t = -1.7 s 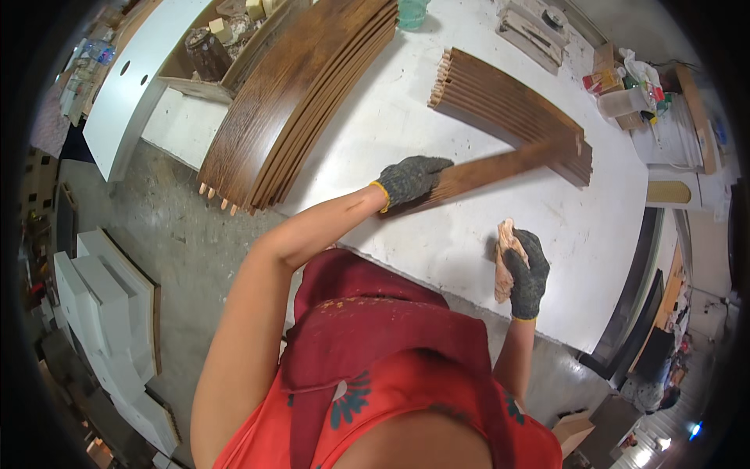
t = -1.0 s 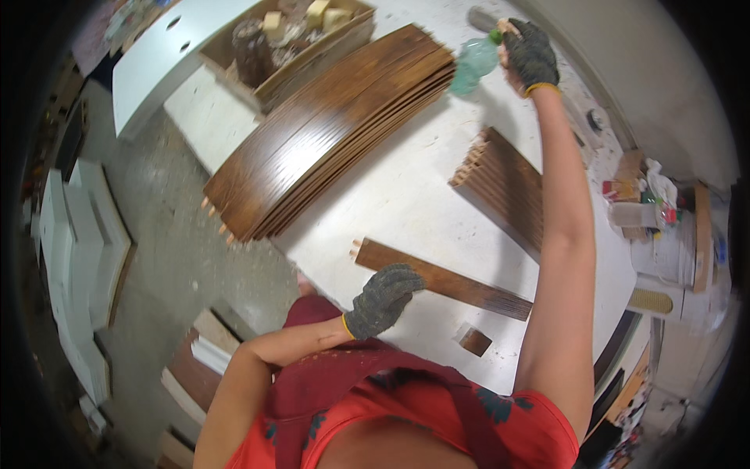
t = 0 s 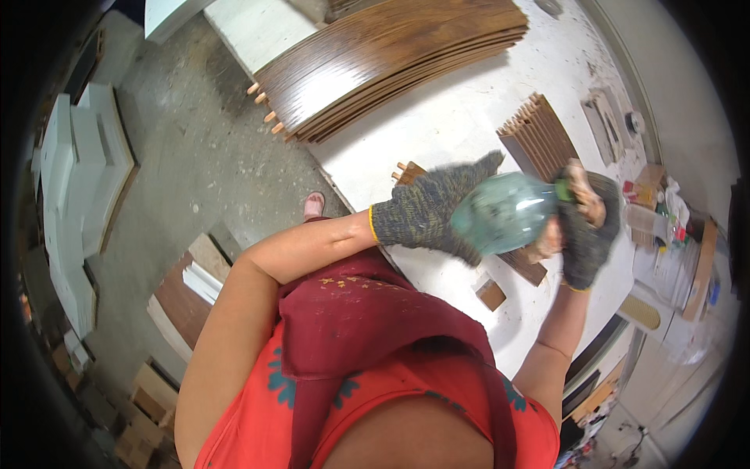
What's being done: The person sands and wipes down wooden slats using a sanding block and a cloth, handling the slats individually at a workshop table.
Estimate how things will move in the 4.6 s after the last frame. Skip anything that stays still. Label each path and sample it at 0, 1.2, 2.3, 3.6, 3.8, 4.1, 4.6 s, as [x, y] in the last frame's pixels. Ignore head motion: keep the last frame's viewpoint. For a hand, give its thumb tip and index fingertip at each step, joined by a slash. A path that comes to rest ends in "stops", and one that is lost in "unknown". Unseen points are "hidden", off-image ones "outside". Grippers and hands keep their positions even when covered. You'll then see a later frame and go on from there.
brown wooden slat with dowels: [475, 225] [475, 225] [491, 238] stops
green plastic bottle: [510, 213] [395, 129] [390, 149] stops
stained peach cloth: [568, 211] [445, 176] [433, 181] [439, 217] [439, 214] [438, 216] [443, 208]
left hand: [471, 260]/[494, 163] [408, 169]/[389, 106] [410, 240]/[428, 216] [418, 239]/[436, 214] stops
right hand: [557, 200]/[579, 177] [463, 151]/[461, 128] [432, 186]/[434, 173] [434, 179]/[438, 174] [436, 169]/[439, 164] [432, 176]/[437, 171] [437, 180]/[439, 173]

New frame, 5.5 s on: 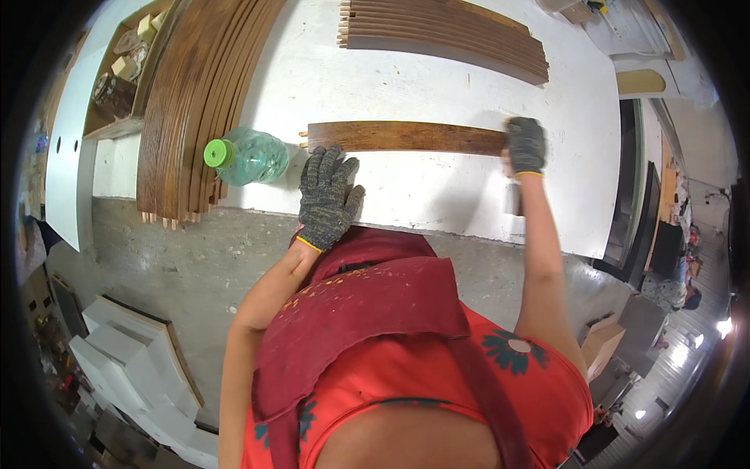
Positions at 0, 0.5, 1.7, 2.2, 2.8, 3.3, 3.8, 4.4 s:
brown wooden slat with dowels: [410, 136] [448, 135] [163, 54] [169, 67] stops
green plastic bottle: [250, 157] [250, 157] [250, 157] [250, 157] [250, 157] [253, 20] outside outside
stained peach cloth: [507, 155] [547, 169] [485, 174] [483, 180] [484, 179] [479, 182] [531, 232] [525, 155]
left hand: [356, 190]/[353, 163] [385, 158]/[382, 116] [160, 115]/[140, 99] [169, 122]/[148, 114] [260, 193]/[254, 130] outside outside [407, 68]/[429, 36]
right hand: [509, 134]/[509, 127] [568, 152]/[568, 149] [500, 154]/[500, 148] [497, 160]/[498, 154] [497, 159]/[497, 152] [490, 162]/[493, 156] [556, 227]/[557, 220] [541, 138]/[544, 131]

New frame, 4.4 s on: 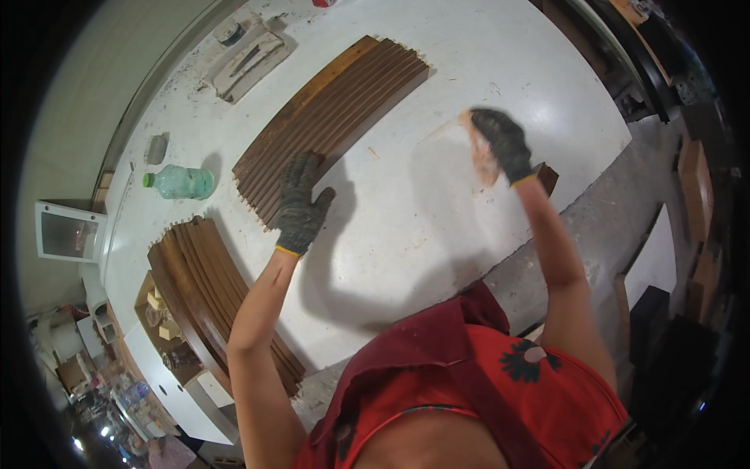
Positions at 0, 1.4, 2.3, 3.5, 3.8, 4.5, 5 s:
brown wooden slat with dowels: [352, 135] [413, 128] [276, 209] [220, 304] [211, 327] [192, 340] [197, 298]
stained peach cloth: [480, 152] [494, 105] stops
sanding block: [545, 178] [509, 180] [336, 245] [162, 460] [102, 400] outside [119, 387]
left hand: [329, 193]/[314, 157] [399, 168]/[386, 119] [342, 260]/[250, 193] [253, 294]/[201, 266] [232, 315]/[200, 290] [179, 361]/[142, 277] [212, 308]/[176, 265]
right hand: [478, 123]/[476, 112] [507, 196]/[512, 171] [352, 273]/[324, 170] [216, 402]/[145, 426] [144, 354]/[65, 329] [260, 451]/[186, 432] [176, 343]/[87, 313]

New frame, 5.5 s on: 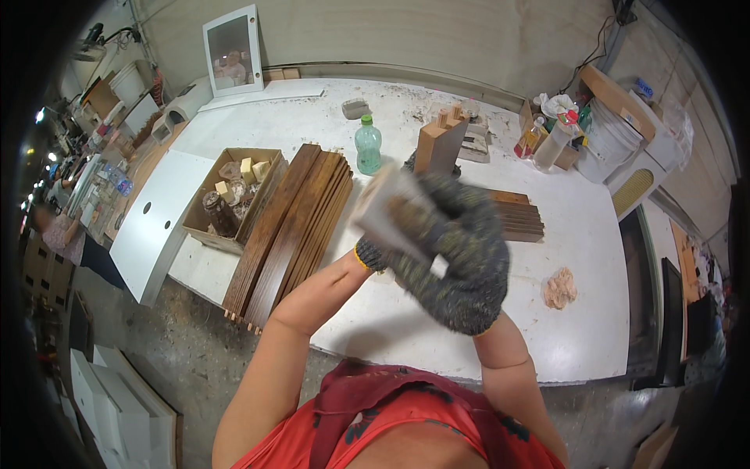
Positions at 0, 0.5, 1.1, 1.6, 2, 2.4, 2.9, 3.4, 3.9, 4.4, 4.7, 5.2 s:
brown wooden slat with dowels: [436, 158] [434, 184] [418, 199] [407, 203] [386, 192] [421, 171] [436, 181] [416, 176] [442, 225] [435, 265] stops
sanding block: [393, 211] [466, 155] [439, 114] [417, 177] [416, 294] [473, 208] [472, 112] [427, 278] [465, 299] [431, 316] [432, 313] [470, 241]
left hand: [434, 218]/[442, 179] [454, 204]/[444, 168] [414, 160]/[421, 135] [395, 150]/[397, 128] [357, 113]/[368, 100] [417, 137]/[417, 124] [433, 143]/[430, 121] [411, 120]/[407, 104] [438, 242]/[433, 239] [421, 266]/[430, 263] [426, 256]/[438, 264] [420, 261]/[429, 268]
right hand: [404, 244]/[409, 193] [450, 187]/[479, 141] [435, 151]/[444, 116] [406, 208]/[414, 178] [417, 309]/[413, 290] [471, 230]/[479, 201] [460, 143]/[473, 117] [426, 293]/[425, 276] [472, 299]/[468, 283] [435, 340]/[438, 314] [433, 334]/[433, 309] [467, 253]/[474, 236]

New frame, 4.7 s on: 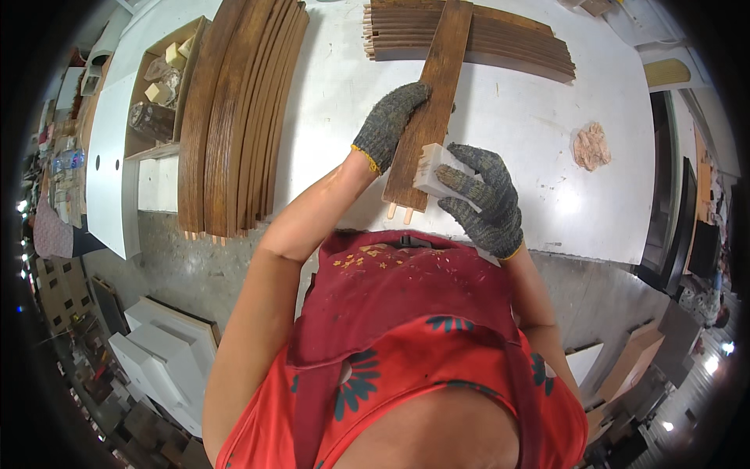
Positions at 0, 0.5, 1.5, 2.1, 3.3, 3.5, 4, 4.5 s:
brown wooden slat with dowels: [434, 108] [434, 106] [435, 94] [430, 87] [419, 75] [418, 76] [416, 75] [430, 90]
sanding block: [441, 174] [484, 68] [448, 188] [491, 191] [433, 164] [427, 170] [414, 162] [488, 181]
left hand: [423, 88]/[441, 98] [416, 95]/[429, 103] [424, 82]/[448, 88] [419, 81]/[444, 77] [407, 109]/[431, 98] [412, 102]/[431, 98] [421, 89]/[439, 95] [416, 88]/[445, 101]
right hand: [443, 203]/[442, 170] [481, 84]/[490, 63] [448, 219]/[439, 189] [486, 219]/[501, 186] [422, 205]/[432, 170] [421, 203]/[422, 176] [406, 198]/[409, 164] [478, 208]/[497, 179]

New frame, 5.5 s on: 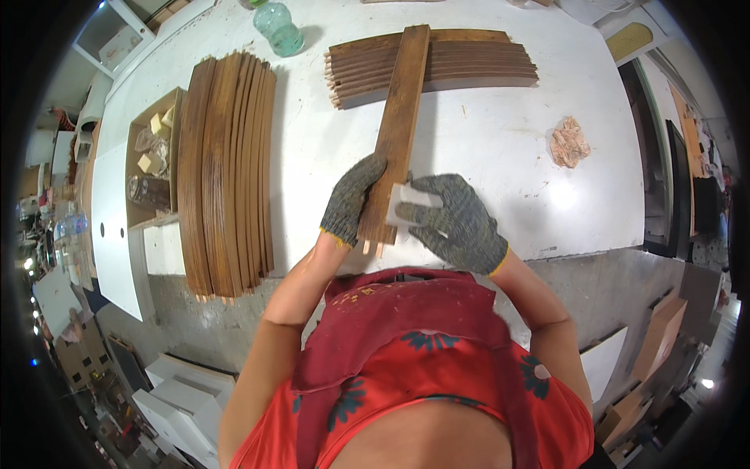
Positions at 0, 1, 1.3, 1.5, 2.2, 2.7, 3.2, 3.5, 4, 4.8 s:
brown wooden slat with dowels: [398, 129] [400, 124] [400, 129] [364, 116] [209, 175] [205, 166] [201, 159] stops
brown wooden slat with dowels: [439, 84] [439, 84] [439, 84] [439, 84] [439, 84] [439, 84] [439, 84] [440, 89] [445, 113] [339, 88]
sanding block: [410, 206] [466, 101] [466, 146] [468, 147] [465, 147] [464, 149] [549, 98] [546, 81] [546, 120] [473, 64]
left hand: [377, 162]/[394, 163] [395, 188]/[356, 154] [405, 180]/[369, 140] [373, 196]/[334, 150] [237, 220]/[200, 196] [226, 210]/[181, 185] [260, 188]/[227, 153] [376, 188]/[367, 153] [463, 131]/[473, 100] [369, 106]/[355, 54]
right hand: [418, 231]/[401, 212] [467, 114]/[473, 97] [466, 160]/[473, 141] [466, 159]/[473, 140] [463, 160]/[470, 140] [462, 162]/[468, 143] [556, 105]/[556, 97] [556, 84]/[550, 79] [570, 135]/[543, 103] [435, 124]/[512, 47]

